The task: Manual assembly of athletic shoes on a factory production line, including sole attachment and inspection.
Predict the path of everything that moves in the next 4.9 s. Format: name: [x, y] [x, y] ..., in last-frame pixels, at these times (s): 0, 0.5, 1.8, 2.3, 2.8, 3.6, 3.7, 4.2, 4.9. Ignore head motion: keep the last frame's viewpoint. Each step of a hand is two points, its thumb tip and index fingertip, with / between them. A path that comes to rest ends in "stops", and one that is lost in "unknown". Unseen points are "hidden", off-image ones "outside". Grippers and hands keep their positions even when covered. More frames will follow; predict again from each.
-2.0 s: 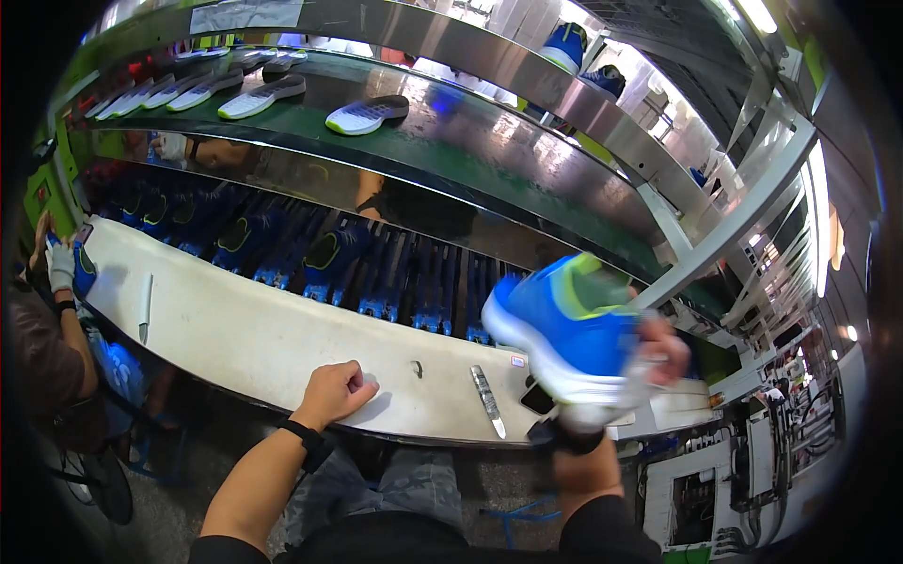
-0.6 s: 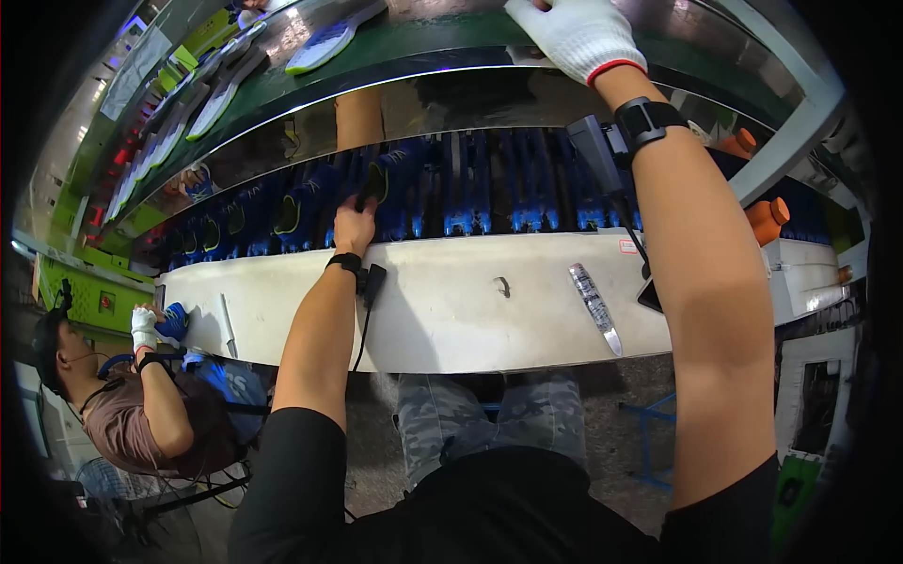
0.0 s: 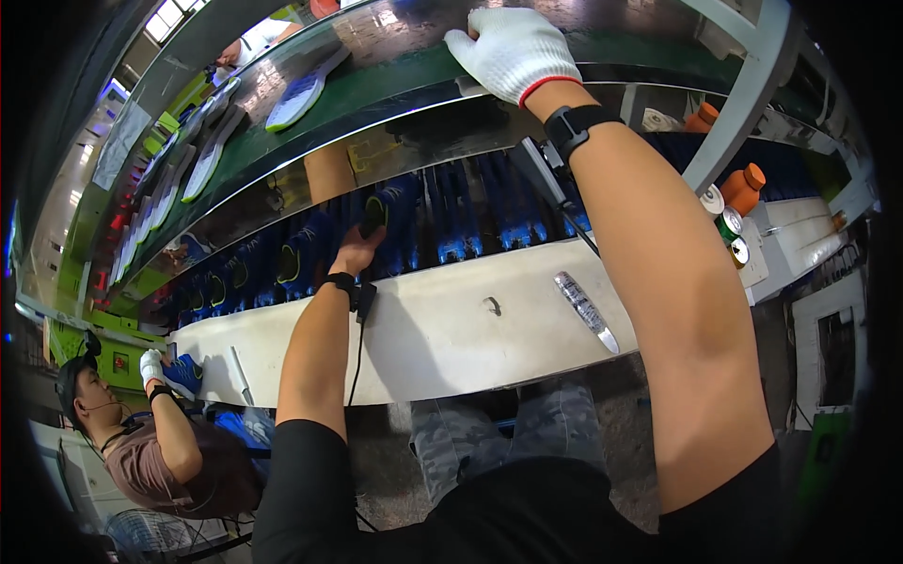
blue shoe upper on last: [392, 210] [381, 376] [355, 506] [369, 491] [394, 472] [436, 439] [435, 444] [430, 411] [402, 473]
white and lime shoe sole: [303, 92] [303, 92] [509, 427] [500, 427] [497, 429] [455, 430] [443, 441] [429, 431] [521, 432]
left hand: [387, 226]/[375, 224] [361, 349]/[369, 357] [465, 423]/[450, 411] [496, 441]/[459, 426] [493, 441]/[453, 428] [459, 463]/[415, 397] [472, 464]/[432, 381] [414, 448]/[383, 403] [513, 430]/[484, 410]
right hand: [456, 34]/[484, 39] [419, 70]/[447, 65] [525, 430]/[518, 398] [502, 441]/[517, 412] [503, 440]/[527, 418] [459, 444]/[494, 423] [449, 452]/[472, 430] [469, 433]/[480, 409] [499, 466]/[510, 400]

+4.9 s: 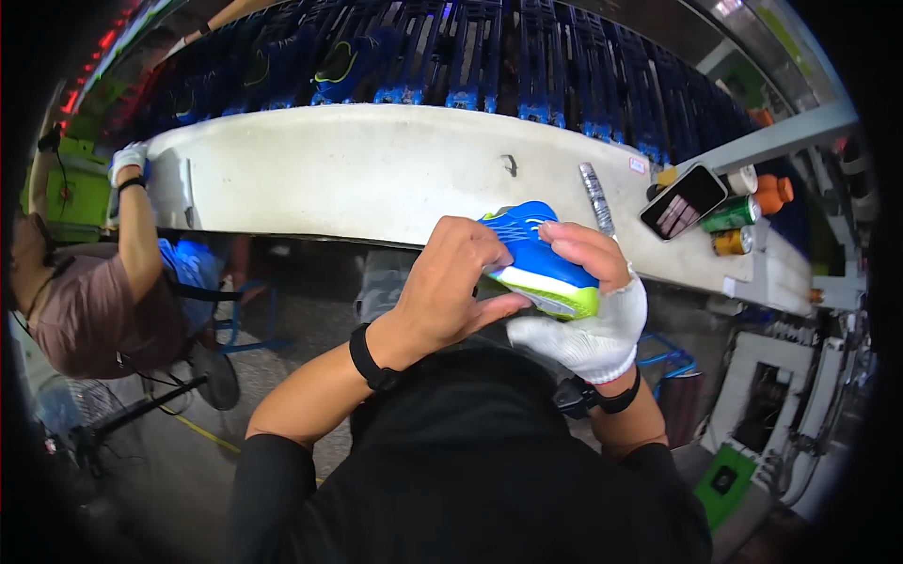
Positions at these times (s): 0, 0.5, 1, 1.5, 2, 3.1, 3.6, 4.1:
blue shoe upper on last: [529, 250] [512, 249] [511, 260] [437, 238] [433, 182] [537, 219] [444, 226] [440, 224]
white and lime shoe sole: [543, 293] [529, 305] [518, 310] [485, 268] [486, 185] [574, 222] [451, 261] [445, 261]
left hand: [516, 296]/[506, 255] [512, 318]/[491, 303] [506, 322]/[488, 280] [423, 283]/[425, 202] [421, 220]/[411, 142] [492, 248]/[522, 176] [407, 295]/[417, 210] [409, 284]/[402, 215]
right hand: [506, 331]/[558, 244] [503, 337]/[547, 262] [506, 336]/[532, 287] [547, 194]/[528, 177] [535, 144]/[525, 112] [543, 217]/[557, 135] [458, 252]/[474, 193] [464, 259]/[477, 208]

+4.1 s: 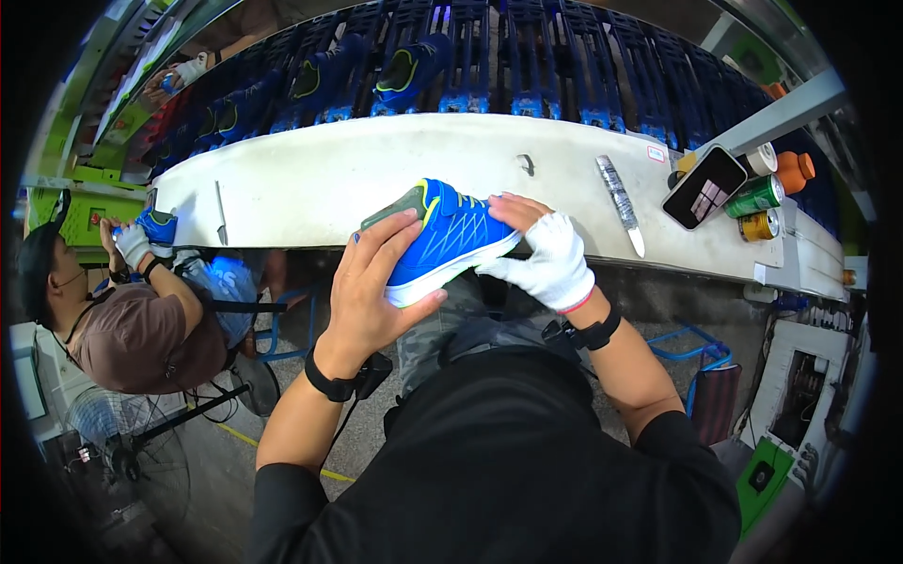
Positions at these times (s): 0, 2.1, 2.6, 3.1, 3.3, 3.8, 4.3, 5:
blue shoe upper on last: [409, 70] [419, 160] [505, 220] [497, 223] [492, 223] [516, 231] [515, 229] [455, 231]
white and lime shoe sole: hidden outside outside [641, 118] [590, 260] [524, 283] [523, 274] [456, 273]
left hand: [432, 292]/[419, 226] [493, 165]/[491, 125] [509, 248]/[524, 215] [474, 263]/[488, 233] [478, 263]/[457, 250] [520, 302]/[482, 274] [519, 292]/[478, 268] [468, 307]/[439, 195]
right hand: [486, 264]/[495, 213] outside outside [634, 170]/[690, 157] [632, 262]/[626, 231] [529, 310]/[555, 277] [531, 296]/[561, 275] [468, 293]/[485, 270]

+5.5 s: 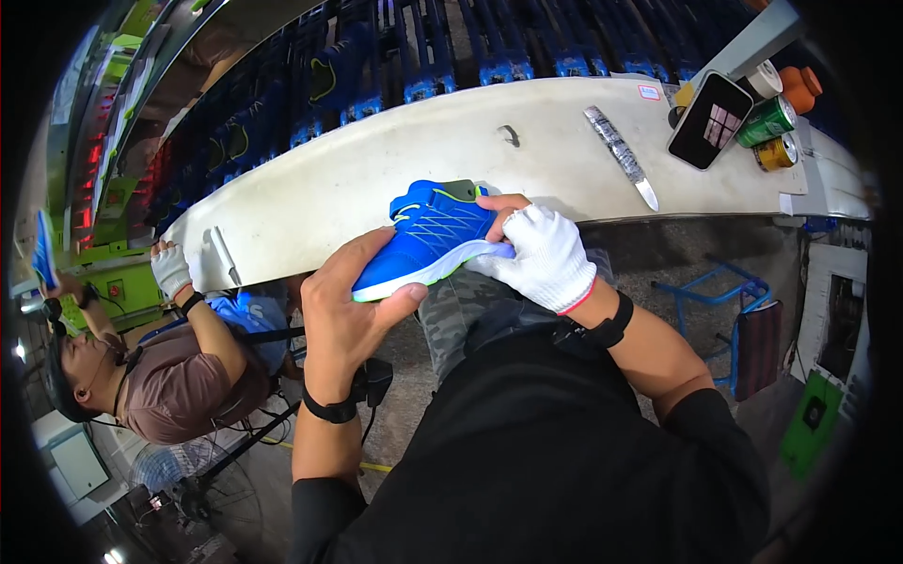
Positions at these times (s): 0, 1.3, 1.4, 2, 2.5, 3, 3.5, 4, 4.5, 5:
blue shoe upper on last: [430, 235] [523, 228] [526, 227] [422, 215] [424, 164] [507, 163] [507, 184] [411, 242] [519, 181] [560, 189]
white and lime shoe sole: [437, 271] [543, 275] [546, 273] [472, 193] [472, 140] [542, 136] [553, 205] [423, 277] [537, 233] [564, 233]
blue shoe upper on last: [339, 70] [339, 70] [339, 70] [339, 70] [339, 70] [339, 70] [339, 70] [339, 70] [339, 70] [398, 55]
left hand: [424, 289]/[386, 234] [551, 282]/[508, 247] [552, 279]/[509, 239] [444, 250]/[415, 171] [437, 201]/[392, 133] [503, 189]/[474, 119] [495, 247]/[499, 137] [438, 314]/[398, 227] [461, 216]/[416, 118] [398, 64]/[378, 62]
right hand: [481, 261]/[500, 240] [547, 289]/[574, 222] [549, 288]/[576, 223] [493, 220]/[479, 118] [519, 79]/[474, 58] [564, 97]/[506, 65] [533, 233]/[547, 129] [471, 275]/[486, 238] [544, 298]/[574, 160] [579, 250]/[631, 161]

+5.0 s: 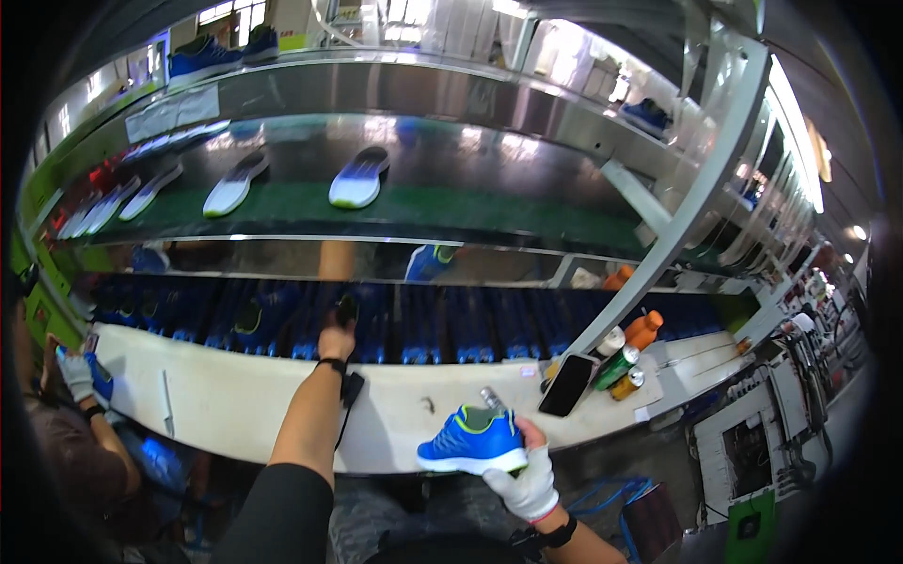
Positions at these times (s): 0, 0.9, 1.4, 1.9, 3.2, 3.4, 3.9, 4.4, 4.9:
blue shoe upper on last: [473, 437] [602, 314] [523, 47] hidden hidden hidden hidden hidden hidden
white and lime shoe sole: [473, 464] [565, 361] [520, 67] hidden hidden hidden hidden hidden hidden
blue shoe upper on last: [353, 310] [328, 419] [346, 416] [432, 441] [432, 445] [427, 442] [386, 454] [377, 460] [453, 455]
white and lime shoe sole: [360, 178] [360, 178] [360, 178] [414, 215] [442, 473] [435, 469] [394, 483] [385, 482] [465, 481]
left hand: [352, 319]/[335, 309] [295, 404]/[287, 394] [381, 421]/[390, 396] [418, 455]/[427, 434] [436, 484]/[408, 476] [425, 478]/[396, 474] [405, 503]/[375, 435] [375, 495]/[352, 452] [444, 493]/[434, 465]
right hand: [482, 473]/[516, 419] [673, 398]/[649, 271] [400, 206]/[409, 193] [427, 246]/[436, 236] [447, 485]/[468, 469] [438, 480]/[465, 472] [405, 495]/[415, 478] [406, 484]/[424, 472] [452, 512]/[468, 450]

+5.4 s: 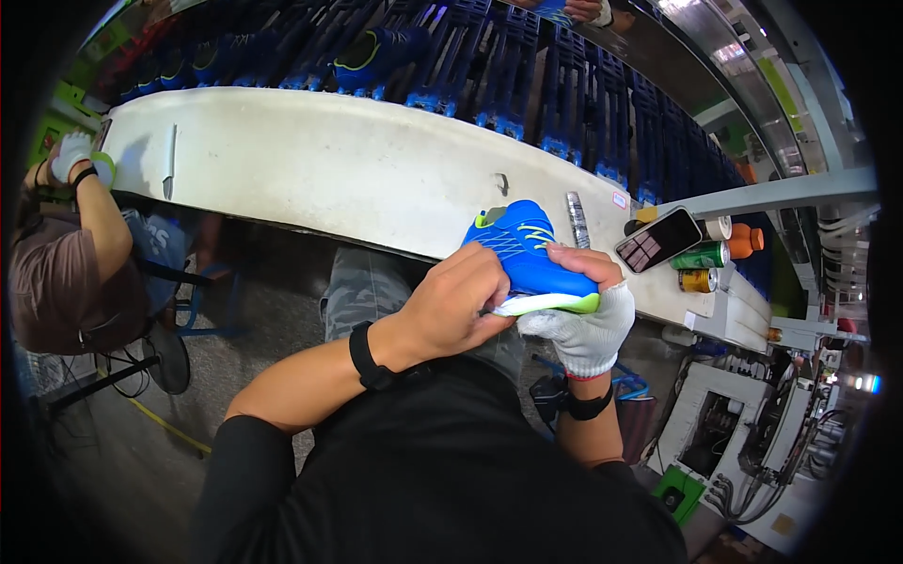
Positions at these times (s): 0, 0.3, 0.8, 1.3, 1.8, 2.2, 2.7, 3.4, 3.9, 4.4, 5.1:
blue shoe upper on last: [529, 254] [533, 264] [502, 253] [462, 194] [481, 179] [547, 213] [496, 204] [423, 221] [540, 249] [557, 262] hidden
white and lime shoe sole: [546, 303] [540, 313] [509, 292] [512, 188] [517, 181] [584, 205] [529, 198] [411, 262] [530, 295] [537, 296] hidden
blue shoe upper on last: [375, 54] [375, 54] [375, 54] [375, 54] [375, 54] [375, 54] [375, 54] [375, 54] [375, 54] [435, 67] [426, 131]
left hand: [506, 315]/[494, 296] [501, 316]/[492, 290] [424, 264]/[452, 219] [452, 233]/[469, 140] [471, 200]/[468, 130] [527, 217]/[548, 158] [494, 214]/[533, 141] [396, 275]/[403, 207] [473, 172]/[467, 121] [412, 82]/[397, 70] [368, 113]/[376, 129]
right hand: [513, 321]/[565, 256] [513, 325]/[557, 283] [627, 251]/[583, 235] [489, 182]/[505, 127] [547, 143]/[528, 109] [619, 163]/[571, 122] [553, 184]/[549, 158] [413, 277]/[442, 205] [497, 313]/[573, 241] [546, 323]/[612, 267] outside

